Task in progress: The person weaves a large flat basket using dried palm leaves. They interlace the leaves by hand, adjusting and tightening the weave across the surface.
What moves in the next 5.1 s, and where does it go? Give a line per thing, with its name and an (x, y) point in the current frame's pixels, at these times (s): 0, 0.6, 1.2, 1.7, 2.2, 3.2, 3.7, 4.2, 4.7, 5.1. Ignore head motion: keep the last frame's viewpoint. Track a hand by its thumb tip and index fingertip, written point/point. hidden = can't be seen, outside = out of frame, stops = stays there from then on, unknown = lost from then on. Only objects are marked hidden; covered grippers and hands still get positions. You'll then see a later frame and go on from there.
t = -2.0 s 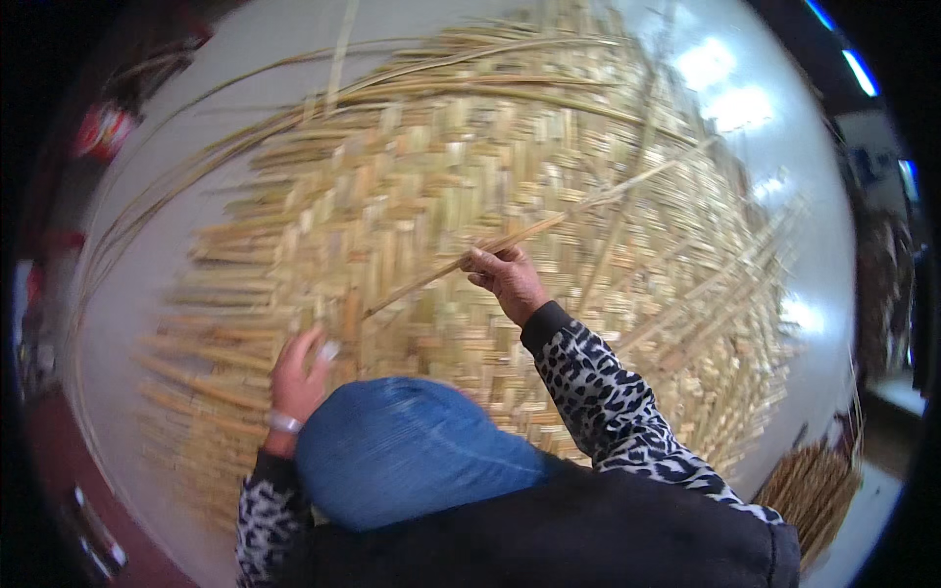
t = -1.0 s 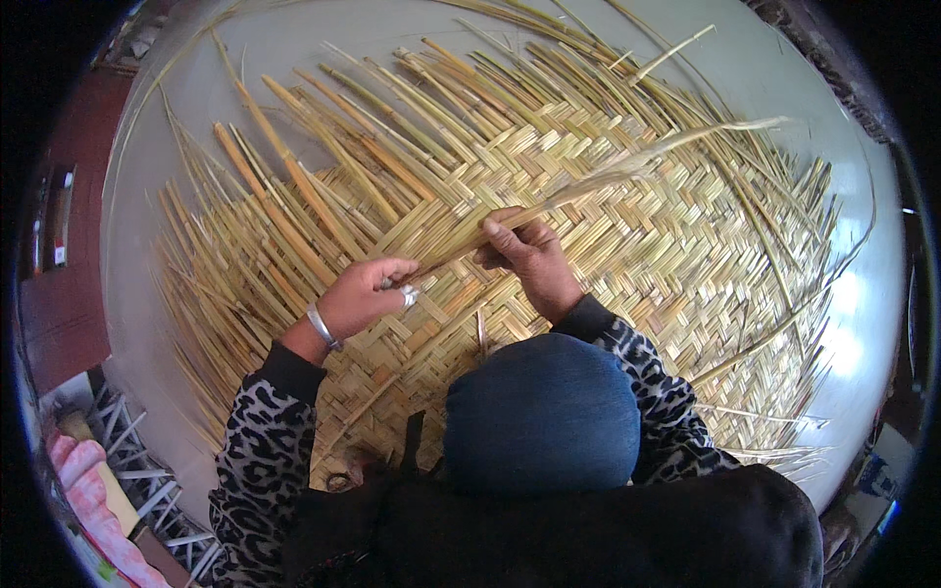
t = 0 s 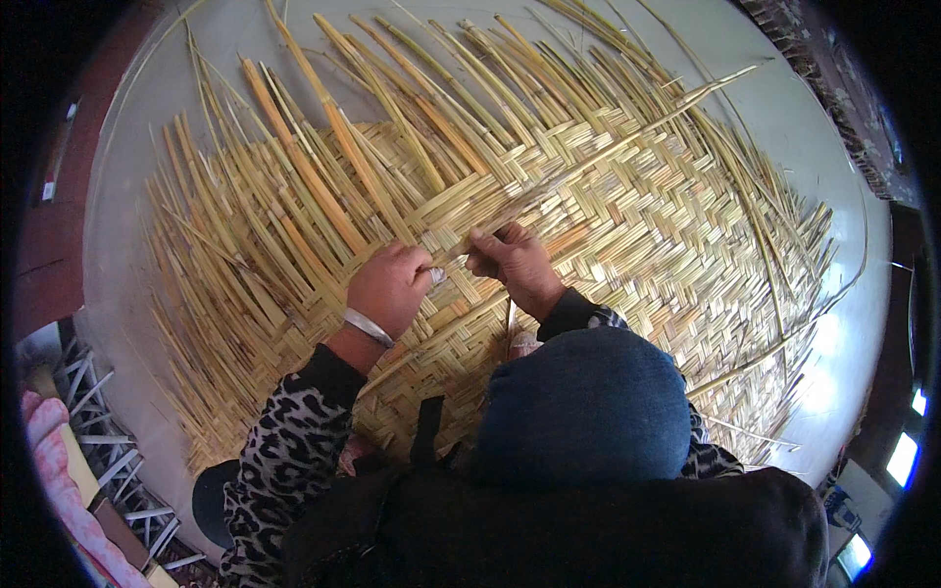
long flat dried reed strip: (551, 184) (556, 182) (565, 172) (572, 189) (555, 181) (521, 206) (515, 206) (514, 203) (523, 180) (506, 162)
left hand: (430, 271)/(421, 263) (442, 278)/(431, 278) (433, 285)/(433, 280) (437, 272)/(437, 258) (447, 270)/(451, 266) (424, 268)/(423, 281) (414, 261)/(404, 264) (391, 238)/(401, 256) (448, 260)/(453, 266) (453, 268)/(464, 264)
right hand: (477, 230)/(472, 240) (463, 250)/(459, 255) (548, 177)/(522, 189) (484, 245)/(476, 262) (477, 327)/(468, 299) (570, 170)/(556, 170) (556, 175)/(541, 174) (557, 182)/(539, 178) (485, 206)/(462, 214) (476, 213)/(459, 219)

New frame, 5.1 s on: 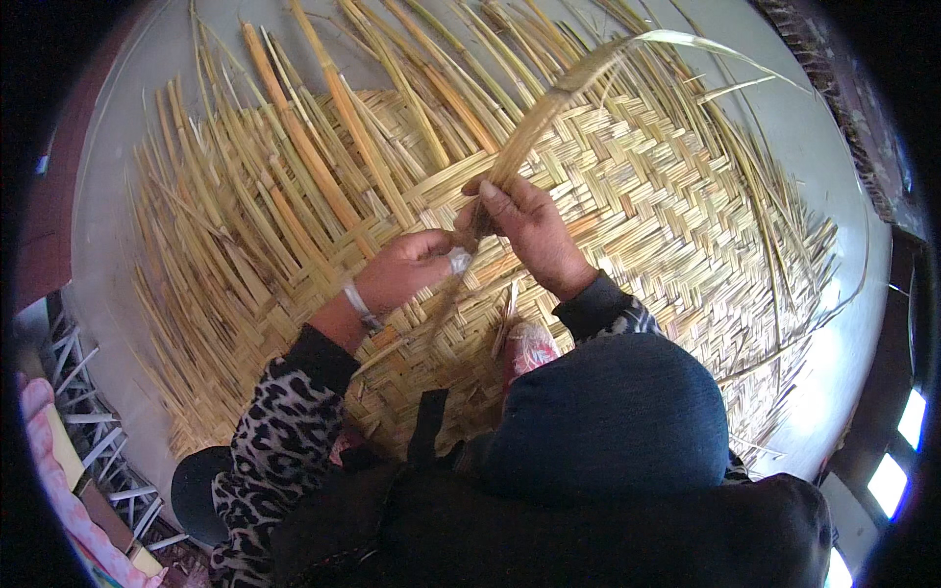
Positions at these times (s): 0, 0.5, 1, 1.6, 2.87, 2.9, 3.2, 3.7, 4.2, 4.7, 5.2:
long flat dried reed strip: (522, 140) (335, 159) (328, 168) (327, 171) (331, 180) (332, 181) (344, 191) (318, 160) (310, 162) (244, 158) (207, 225)
left hand: (454, 251)/(465, 247) (379, 160)/(402, 159) (399, 169)/(411, 169) (358, 148)/(389, 154) (371, 158)/(397, 165) (375, 160)/(401, 167) (401, 170)/(429, 179) (445, 204)/(453, 205) (451, 252)/(468, 217) (278, 142)/(290, 127) (234, 199)/(242, 193)
right hand: (485, 193)/(464, 198) (458, 238)/(450, 255) (472, 220)/(477, 223) (488, 211)/(480, 216) (483, 217)/(490, 212) (484, 215)/(491, 210) (491, 204)/(490, 210) (699, 86)/(693, 58) (406, 192)/(414, 211) (508, 184)/(512, 197) (448, 174)/(470, 186)

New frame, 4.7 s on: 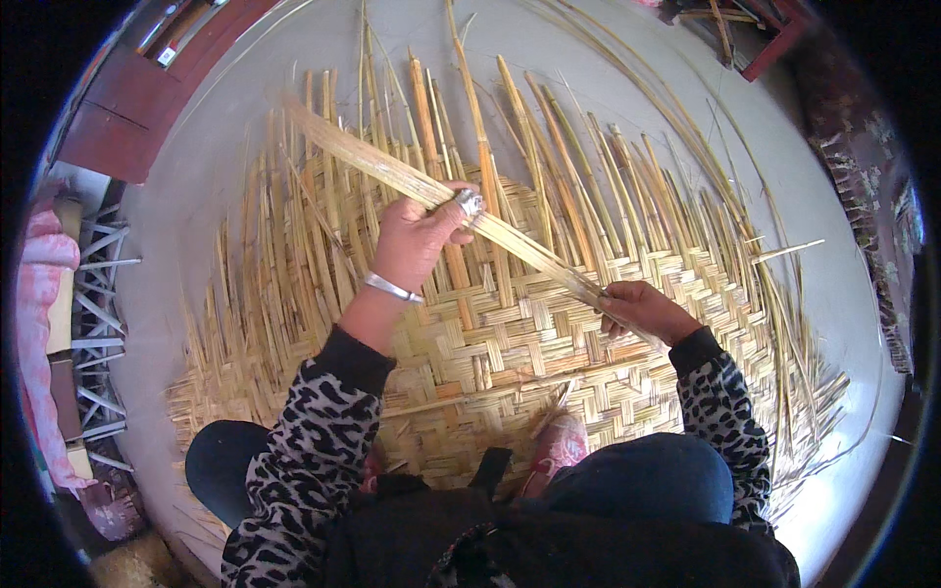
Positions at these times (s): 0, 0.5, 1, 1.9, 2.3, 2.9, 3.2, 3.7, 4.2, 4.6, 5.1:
long flat dried reed strip: (441, 197) (382, 226) (376, 248) (560, 199) (552, 203) (513, 195) (520, 211) stops
short split pale reed strip: hidden hidden (295, 210) (329, 226) (342, 253) (350, 249) (347, 227) (347, 204) (321, 186) (330, 158) (331, 157)
left hand: (464, 198)/(472, 190) (390, 218)/(393, 216) (332, 242)/(338, 241) (379, 289)/(365, 292) (372, 291)/(358, 295) (370, 298)/(373, 300) (375, 297)/(378, 298) (381, 298)/(387, 299) (338, 261)/(349, 257) (341, 239)/(353, 245) (300, 273)/(317, 289)
right hand: (601, 300)/(598, 311) (561, 277)/(571, 292) (503, 276)/(509, 277) (571, 244)/(571, 246) (562, 251)/(560, 256) (483, 232)/(489, 212) (352, 247)/(370, 240) (360, 242)/(376, 233) (334, 223)/(337, 226) (336, 202)/(348, 210) (345, 153)/(341, 161)

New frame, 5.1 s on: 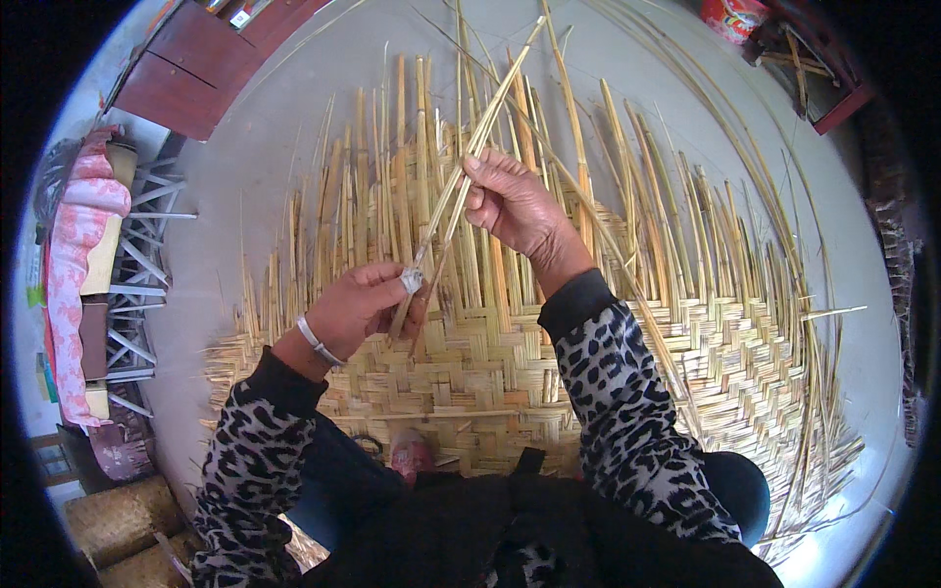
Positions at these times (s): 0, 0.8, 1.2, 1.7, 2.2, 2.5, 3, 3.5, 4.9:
short split pale reed strip: (468, 165) (450, 159) (476, 166) (483, 162) (453, 184) (471, 178) (494, 176) (518, 183) (471, 210)
left hand: (413, 273)/(425, 290) (435, 244)/(445, 256) (439, 278)/(444, 285) (436, 256)/(447, 257) (438, 270)/(438, 278) (439, 281)/(447, 294) (436, 299)/(440, 307) (428, 322)/(431, 334) (373, 286)/(369, 275)
right hand: (473, 160)/(467, 167) (435, 172)/(459, 185) (486, 145)/(488, 159) (485, 149)/(489, 157) (438, 193)/(438, 192) (464, 160)/(463, 168) (503, 137)/(499, 136) (547, 126)/(545, 127) (446, 306)/(457, 309)

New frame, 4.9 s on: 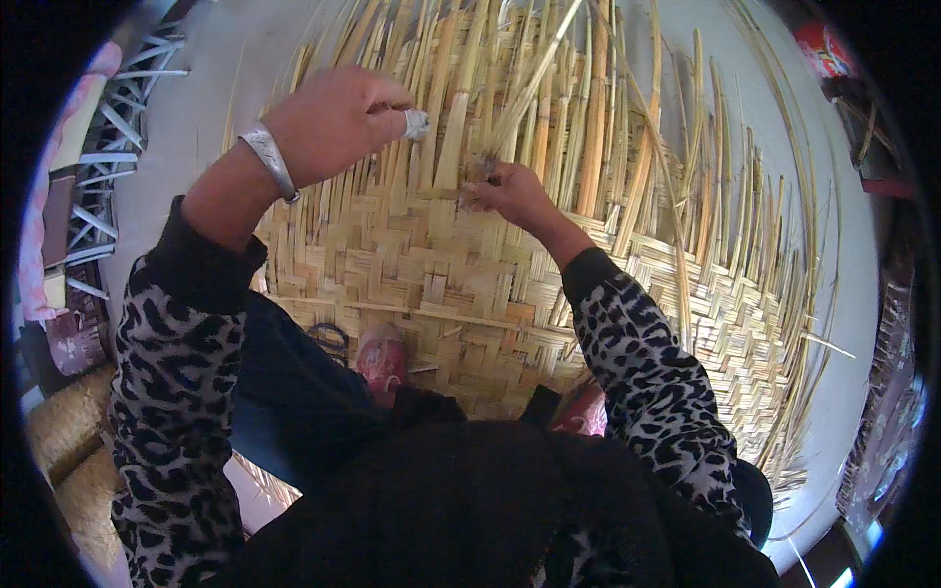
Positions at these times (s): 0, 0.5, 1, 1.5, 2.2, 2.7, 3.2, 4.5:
long flat dried reed strip: (670, 191) (670, 191) (670, 191) (670, 191) (670, 191) (670, 191) (670, 191) (724, 209)
short split pale reed strip: (529, 88) (537, 103) (532, 111) (467, 120) (469, 96) (481, 107) (477, 101) (479, 91)
left hand: (406, 122)/(400, 112) (387, 163)/(385, 135) (399, 171)/(400, 138) (446, 133)/(448, 115) (475, 116)/(464, 120) (490, 113)/(482, 121) (481, 117)/(473, 122) (485, 126)/(470, 128)
right hand: (468, 186)/(477, 194) (469, 194)/(478, 199) (464, 206)/(469, 195) (460, 209)/(470, 202) (469, 190)/(474, 188) (465, 194)/(470, 191) (472, 195)/(482, 192) (724, 244)/(722, 240)

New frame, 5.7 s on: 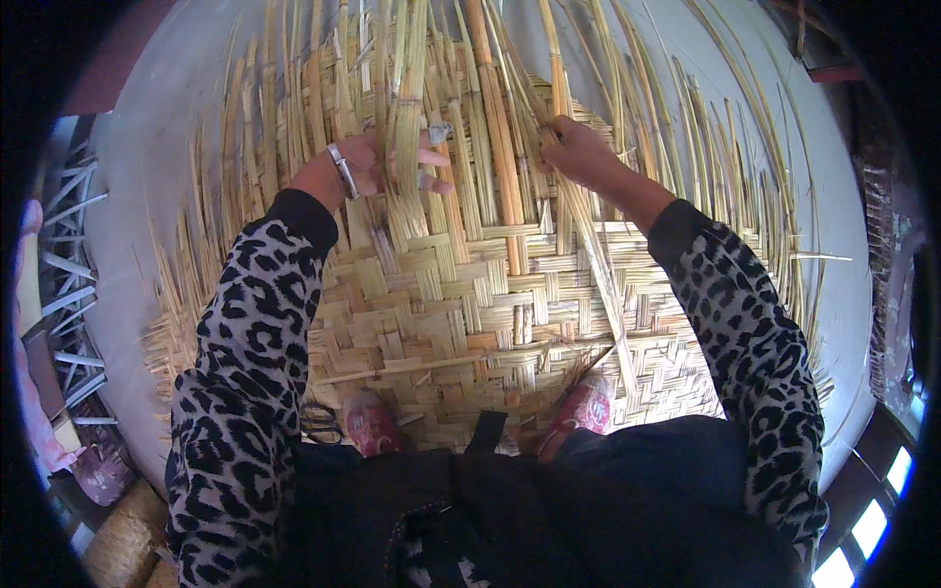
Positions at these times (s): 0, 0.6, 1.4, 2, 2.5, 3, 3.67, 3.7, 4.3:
long flat dried reed strip: (569, 191) (568, 184) (502, 146) (491, 197) (481, 196) (485, 192) (515, 198) stops
short split pale reed strip: (404, 103) (438, 76) (422, 58) (423, 138) (423, 138) (423, 138) hidden hidden hidden
left hand: (416, 141)/(440, 138) (440, 119)/(454, 126) (365, 88)/(379, 79) (335, 217)/(333, 219) (345, 210)/(339, 209) (335, 210)/(334, 219) (359, 240)/(362, 235) (368, 238)/(370, 227) (358, 225)/(349, 224)
right hand: (549, 150)/(548, 138) (543, 138)/(536, 135) (550, 166)/(537, 164) (567, 197)/(579, 209) (566, 190)/(578, 192) (560, 184)/(579, 180) (559, 199)/(567, 197) (558, 200)/(563, 197) (555, 199)/(571, 196)

